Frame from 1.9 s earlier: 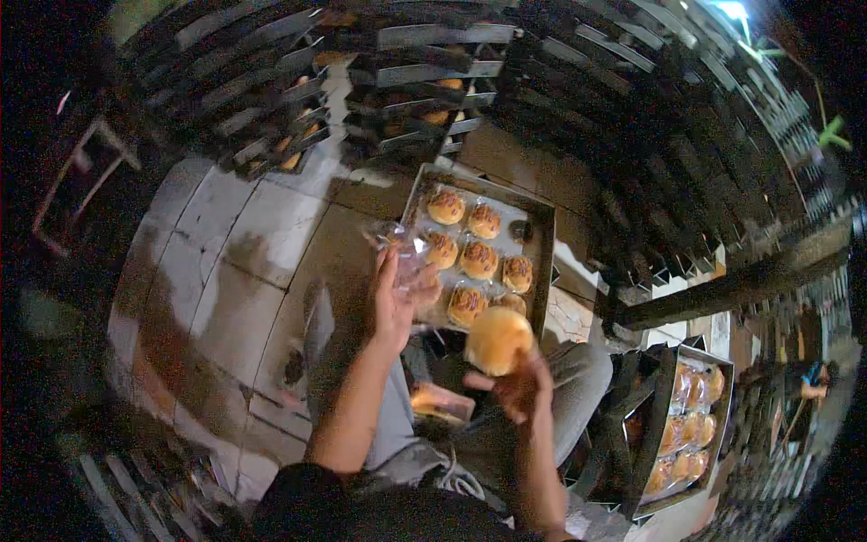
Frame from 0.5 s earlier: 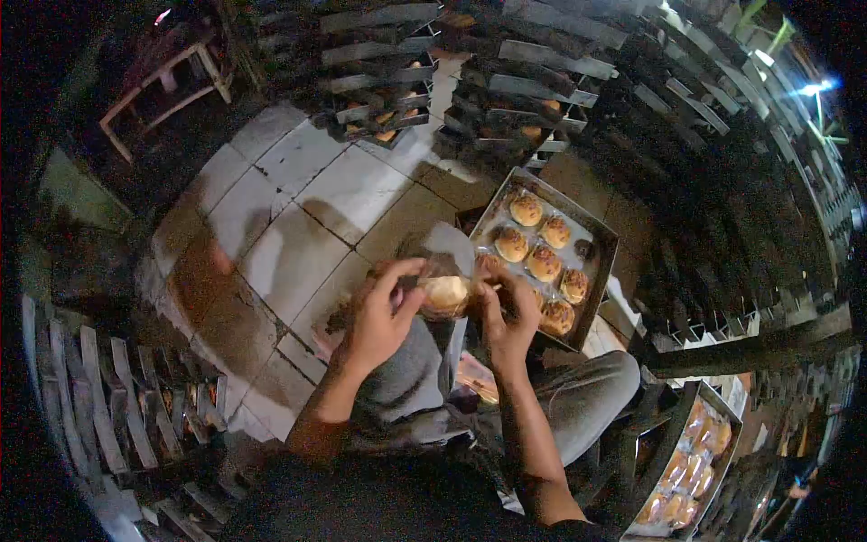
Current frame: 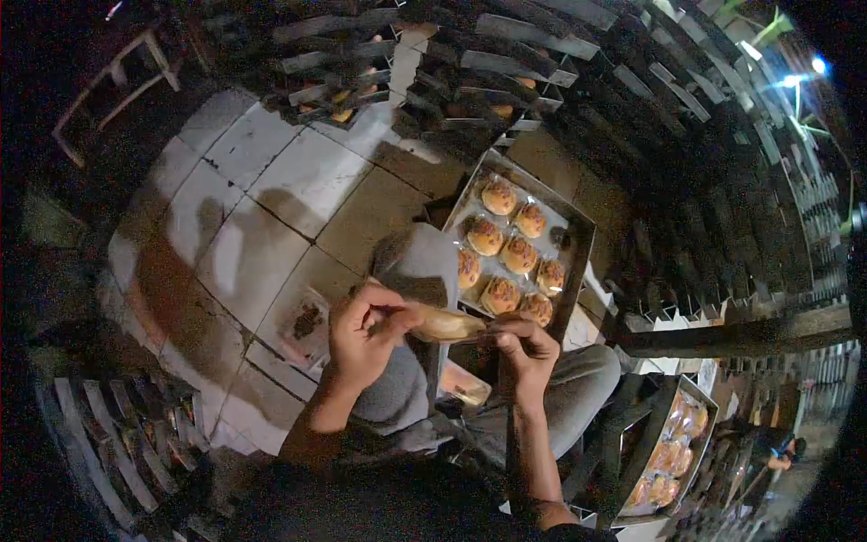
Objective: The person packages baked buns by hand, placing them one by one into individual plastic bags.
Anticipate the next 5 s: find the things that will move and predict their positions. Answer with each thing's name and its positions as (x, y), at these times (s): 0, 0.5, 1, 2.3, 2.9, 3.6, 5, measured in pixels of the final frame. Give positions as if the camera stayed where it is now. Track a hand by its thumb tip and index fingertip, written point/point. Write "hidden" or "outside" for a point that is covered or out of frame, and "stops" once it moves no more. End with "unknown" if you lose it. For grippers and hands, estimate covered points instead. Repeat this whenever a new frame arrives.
metal baking tray of wrapped buns: (515, 249) (515, 249) (515, 249) (515, 249) (515, 249) (497, 247) (680, 453)
round golden bun: (444, 324) (415, 335) (477, 317) (428, 318) (572, 250) (566, 294) (720, 481)
clear plastic bag: (444, 324) (415, 335) (477, 317) (428, 318) (572, 250) (566, 294) (720, 481)
left hand: (415, 314)/(406, 304) (401, 350)/(386, 350) (456, 351)/(446, 344) (413, 357)/(403, 344) (431, 333)/(426, 334) (454, 378)/(443, 375) (467, 384)/(466, 362)
right hand: (495, 337)/(498, 331) (458, 337)/(453, 344) (530, 340)/(520, 344) (475, 319)/(449, 310) (578, 293)/(596, 296) (517, 352)/(500, 351) (649, 470)/(661, 473)

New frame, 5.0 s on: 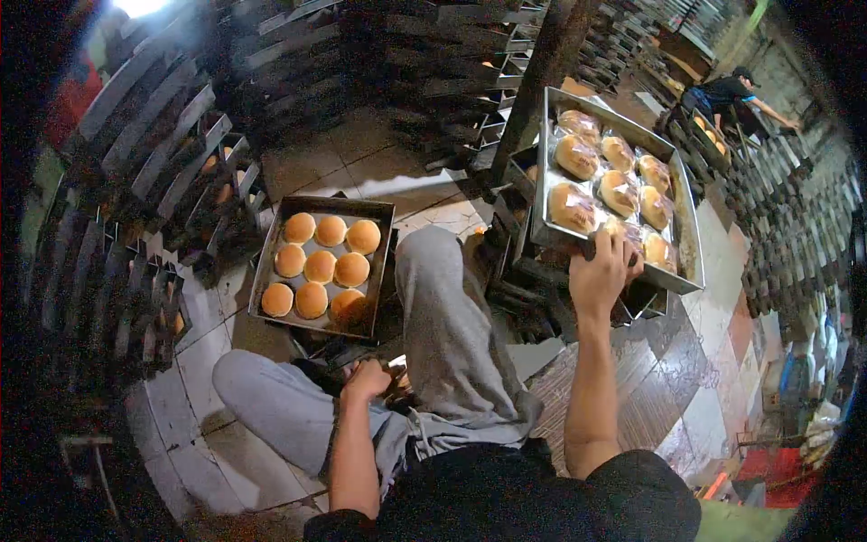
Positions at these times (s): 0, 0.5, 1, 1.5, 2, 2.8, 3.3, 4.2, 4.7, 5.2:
metal baking tray of wrapped buns: (618, 190) (618, 241) (411, 185) stops
round golden bun: (654, 173) (665, 210) hidden hidden hidden hidden hidden hidden hidden hidden
clear plastic bag: (654, 173) (665, 210) hidden hidden hidden hidden hidden hidden hidden hidden
stack of printed plastic bags: (396, 375) (402, 378) (388, 389) (392, 394) (387, 372) (370, 392) (369, 391) (366, 394) (370, 391) (381, 389)
left hand: (386, 374)/(372, 361) (397, 390)/(389, 375) (396, 379)/(385, 368) (386, 399)/(385, 371) (395, 392)/(385, 373) (406, 417)/(400, 413) (404, 415)/(398, 411) (416, 409)/(406, 406) (403, 409)/(394, 411) (406, 411)/(398, 410)
right hand: (581, 252)/(595, 241) (572, 243)/(591, 231) (392, 402)/(387, 384) (406, 400)/(400, 387) (388, 371)/(389, 363) (379, 365)/(378, 351) (380, 371)/(380, 355) (378, 373)/(377, 357) (384, 371)/(383, 356) (397, 366)/(393, 352)

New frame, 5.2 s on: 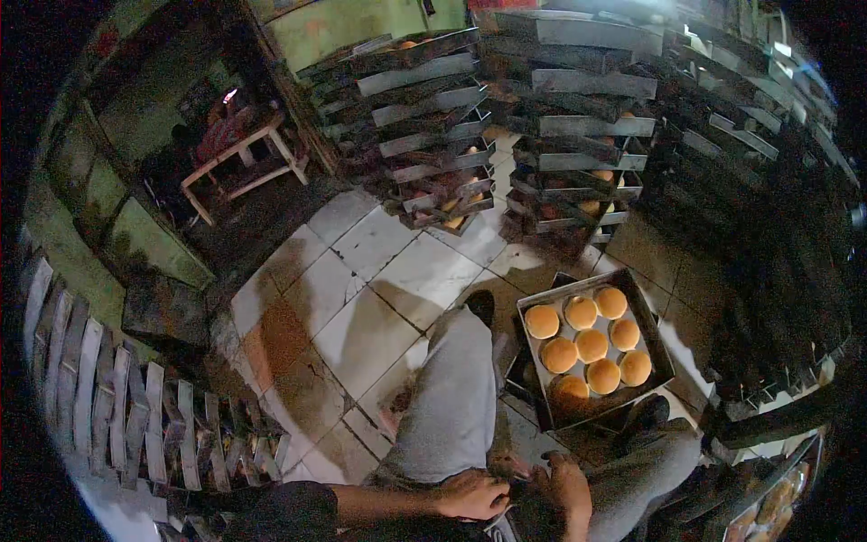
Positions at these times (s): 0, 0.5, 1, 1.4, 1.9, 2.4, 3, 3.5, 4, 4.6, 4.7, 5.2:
clear plastic bag: hidden hidden hidden hidden hidden hidden hidden (528, 460) (574, 433) (524, 306) (523, 313) (540, 338)
left hand: (507, 502)/(504, 494) (504, 488)/(508, 492) (526, 527)/(516, 530) (554, 539)/(527, 532) outside outside (533, 412)/(530, 410) (536, 470)/(539, 459) (545, 469)/(576, 460) (525, 299)/(527, 292) (520, 292)/(525, 289) (532, 317)/(547, 320)
right hand: (543, 473)/(554, 463) (539, 470)/(553, 458) (541, 470)/(551, 460) (566, 446)/(572, 444) (591, 431)/(588, 433) (595, 425)/(596, 422) (504, 480)/(514, 469) (546, 466)/(543, 460) (523, 481)/(557, 441) (557, 398)/(567, 384) (569, 389)/(581, 381) (576, 398)/(604, 378)

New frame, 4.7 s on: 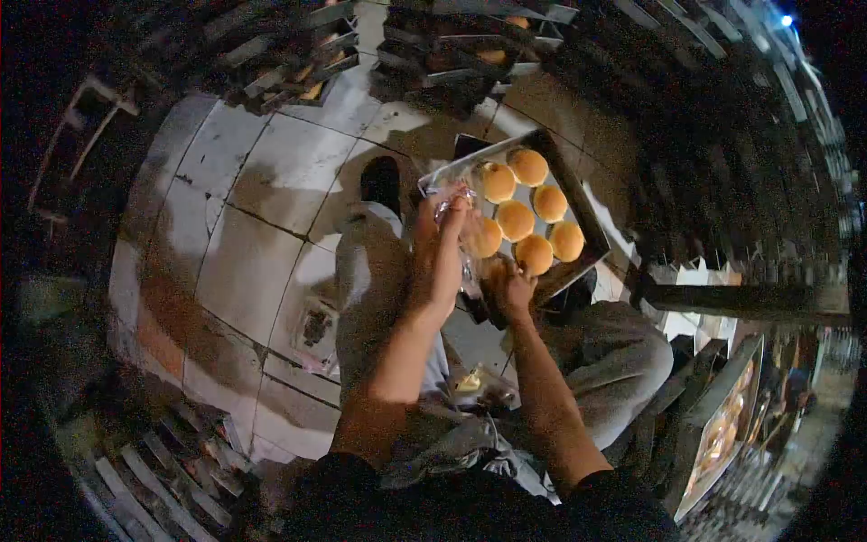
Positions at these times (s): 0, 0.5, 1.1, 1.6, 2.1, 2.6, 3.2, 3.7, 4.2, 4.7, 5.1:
round golden bun: (503, 275) (531, 301) (494, 290) (521, 295) (434, 346) (454, 357) (440, 338) (449, 356) (516, 283) stops
clear plastic bag: (451, 217) (465, 232) (488, 273) (517, 301) (427, 328) (453, 346) (441, 320) (448, 354) (516, 283) stops
left hand: (458, 202)/(458, 191) (473, 229)/(489, 225) (487, 269)/(496, 251) (513, 280)/(525, 264) (407, 386)/(399, 368) (407, 389)/(393, 388) (397, 333)/(377, 331) (424, 412)/(415, 381) (474, 366)/(469, 352) (457, 382)/(457, 372) (453, 385)/(461, 368)
right hand: (498, 273)/(509, 261) (543, 321)/(567, 286) (504, 345)/(514, 309) (527, 402)/(521, 394) (503, 373)/(499, 364) (528, 377)/(536, 367) (510, 298)/(513, 300) (501, 341)/(455, 352) (534, 346)/(540, 333) (503, 388)/(506, 380) (493, 400)/(490, 392)

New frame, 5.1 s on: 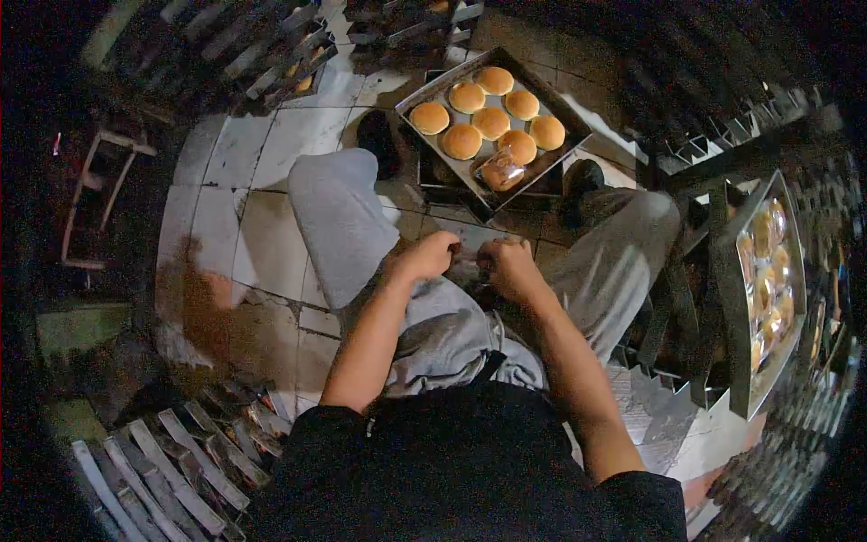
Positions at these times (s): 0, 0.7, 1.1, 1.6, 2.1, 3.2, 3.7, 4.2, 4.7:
round golden bun: (429, 118) (429, 118) (429, 118) (429, 118) (427, 115) (443, 140) (410, 130) (429, 106) (384, 180)
clear plastic bag: hidden (463, 256) (504, 243) (513, 142) (341, 93) (400, 88) (372, 85) (424, 101) (371, 171)
left hand: (448, 257)/(457, 244) (468, 232)/(469, 230) (477, 226)/(480, 218) (522, 154)/(519, 117) (334, 81)/(339, 87) (371, 89)/(407, 74) (339, 105)/(384, 76) (384, 95)/(421, 85) (349, 169)/(341, 151)
right hand: (491, 265)/(486, 257) (471, 282)/(470, 268) (539, 228)/(542, 212) (479, 200)/(501, 126) (426, 116)/(430, 101) (472, 148)/(467, 125) (417, 153)/(401, 134) (460, 273)/(461, 269) (407, 147)/(403, 138)

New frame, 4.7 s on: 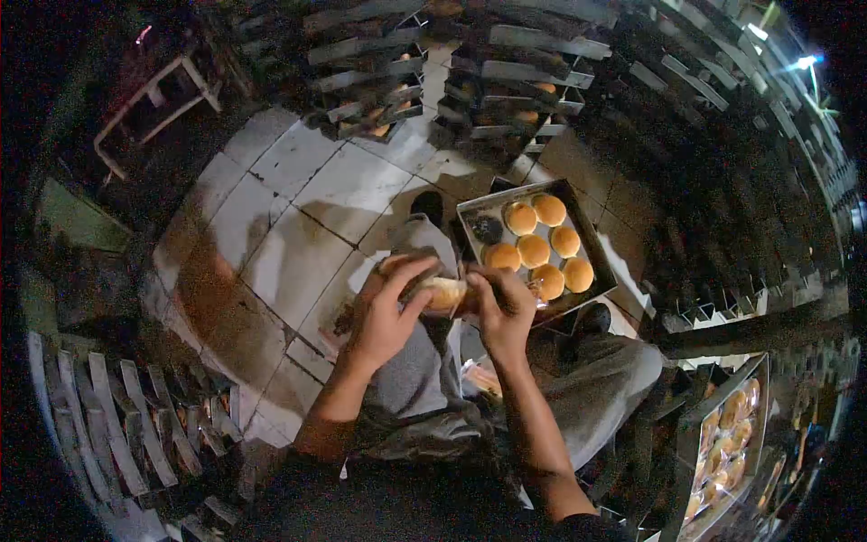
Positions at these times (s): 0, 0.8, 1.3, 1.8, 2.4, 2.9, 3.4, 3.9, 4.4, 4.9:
round golden bun: (442, 294) (420, 289) (486, 292) (518, 310) (564, 304) (481, 368) (440, 295) (425, 295) (502, 285) (490, 228)
clear plastic bag: (442, 291) (419, 292) (486, 295) (516, 315) (558, 305) (483, 357) (441, 297) (425, 295) (502, 285) (490, 228)
left hand: (424, 282)/(423, 262) (390, 289)/(379, 291) (466, 318)/(475, 295) (478, 288)/(488, 294) (527, 322)/(514, 306) (462, 307)/(452, 301) (400, 283)/(394, 277) (394, 294)/(384, 299) (468, 307)/(469, 294) (481, 376)/(478, 375)
right hand: (478, 283)/(478, 274) (468, 287)/(465, 303) (514, 279)/(506, 262) (552, 294)/(548, 289) (587, 341)/(590, 341) (549, 329)/(555, 329) (485, 306)/(493, 301) (466, 297)/(462, 311) (526, 264)/(527, 253) (505, 363)/(506, 354)

